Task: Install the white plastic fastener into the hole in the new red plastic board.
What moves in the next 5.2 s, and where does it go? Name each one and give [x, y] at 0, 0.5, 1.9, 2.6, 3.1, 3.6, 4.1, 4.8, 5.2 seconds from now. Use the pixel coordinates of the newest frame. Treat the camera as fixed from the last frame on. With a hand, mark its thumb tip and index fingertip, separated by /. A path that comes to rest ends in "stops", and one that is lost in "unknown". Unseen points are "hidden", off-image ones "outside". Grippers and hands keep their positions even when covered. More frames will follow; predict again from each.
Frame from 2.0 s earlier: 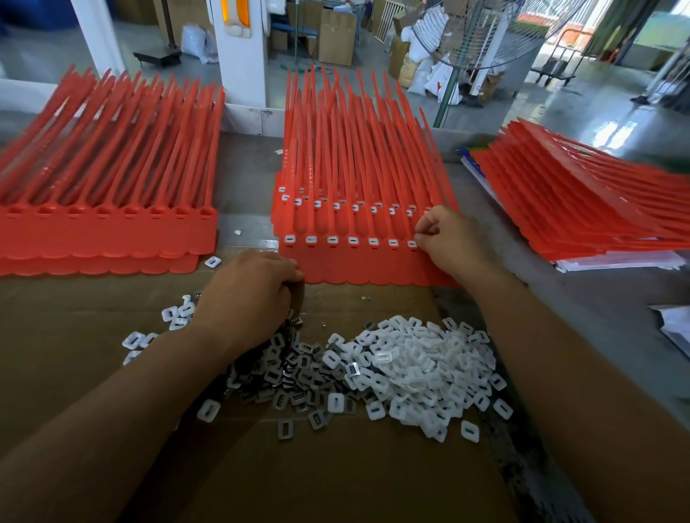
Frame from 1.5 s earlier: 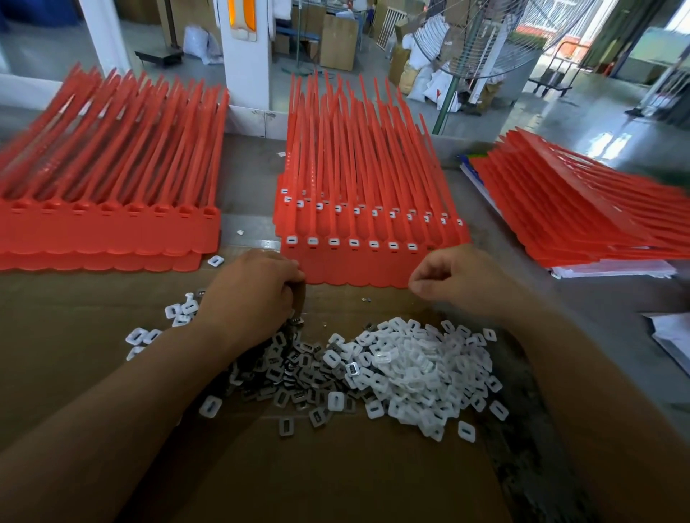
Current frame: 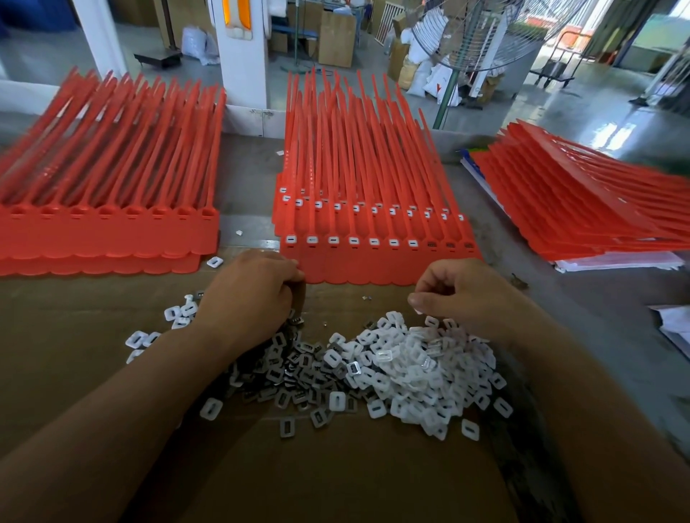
small white plastic fastener: [417, 310] [426, 288] [434, 241] [431, 244] stops
right hand: [400, 296]/[411, 301] [416, 287]/[413, 280] [432, 236]/[425, 234] [427, 239]/[424, 238] [425, 242]/[424, 240] [426, 245]/[421, 238] [424, 245]/[425, 233] [425, 242]/[428, 238] [426, 249]/[425, 238]

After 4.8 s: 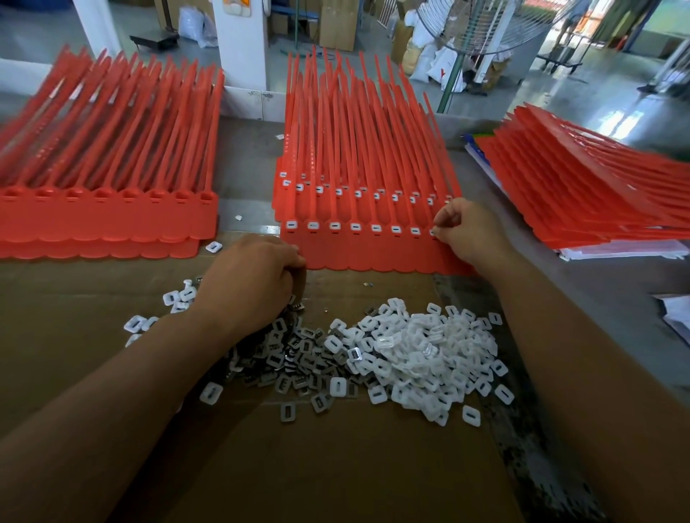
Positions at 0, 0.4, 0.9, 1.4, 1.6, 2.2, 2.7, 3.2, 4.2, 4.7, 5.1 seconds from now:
small white plastic fastener: [433, 308] [433, 308] [430, 309] [431, 309] [438, 301] [435, 280] [439, 282] [451, 251] [458, 230] stops
right hand: [430, 229]/[433, 224] [432, 235]/[430, 224] [421, 314]/[428, 300] [420, 312]/[429, 305] [426, 301]/[435, 297] [427, 284]/[433, 277] [428, 285]/[431, 277] [447, 250]/[441, 243] [455, 227]/[448, 223] [453, 229]/[446, 223] [449, 231]/[443, 227]

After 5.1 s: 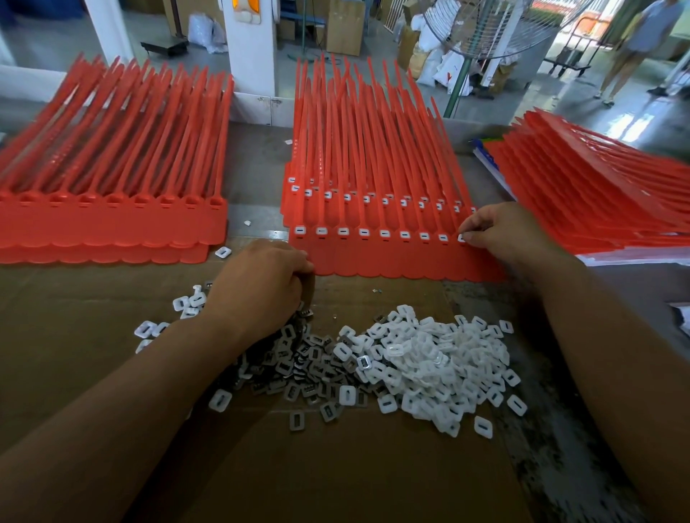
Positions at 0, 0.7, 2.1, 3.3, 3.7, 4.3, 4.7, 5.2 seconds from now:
right hand: [459, 235]/[452, 231] [456, 237]/[451, 229] [455, 238]/[460, 229] [457, 236]/[462, 232] [472, 238]/[466, 229] [465, 307]/[465, 302] [464, 320]/[475, 315] [462, 319]/[471, 316]

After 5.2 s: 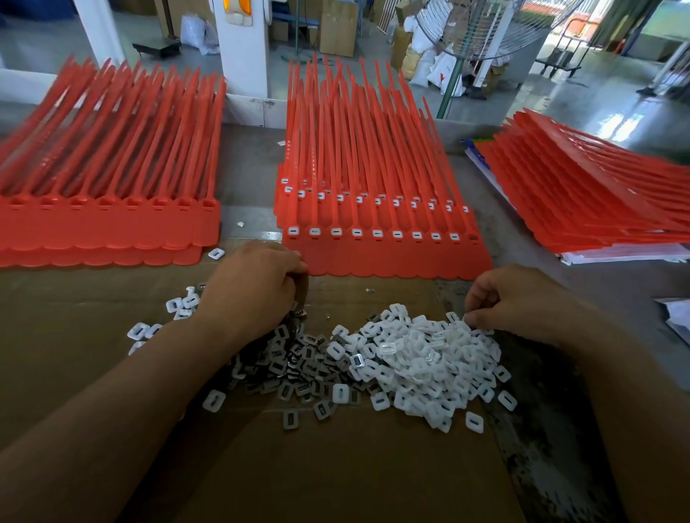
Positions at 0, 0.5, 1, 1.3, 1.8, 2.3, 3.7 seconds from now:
small white plastic fastener: [468, 318] [478, 285] [482, 241] [479, 230] [475, 237] stops
right hand: [455, 319]/[464, 316] [470, 281]/[476, 281] [478, 237]/[475, 235] [477, 225]/[467, 222] [474, 232]/[461, 228] [465, 237]/[461, 223] [468, 241]/[465, 229]

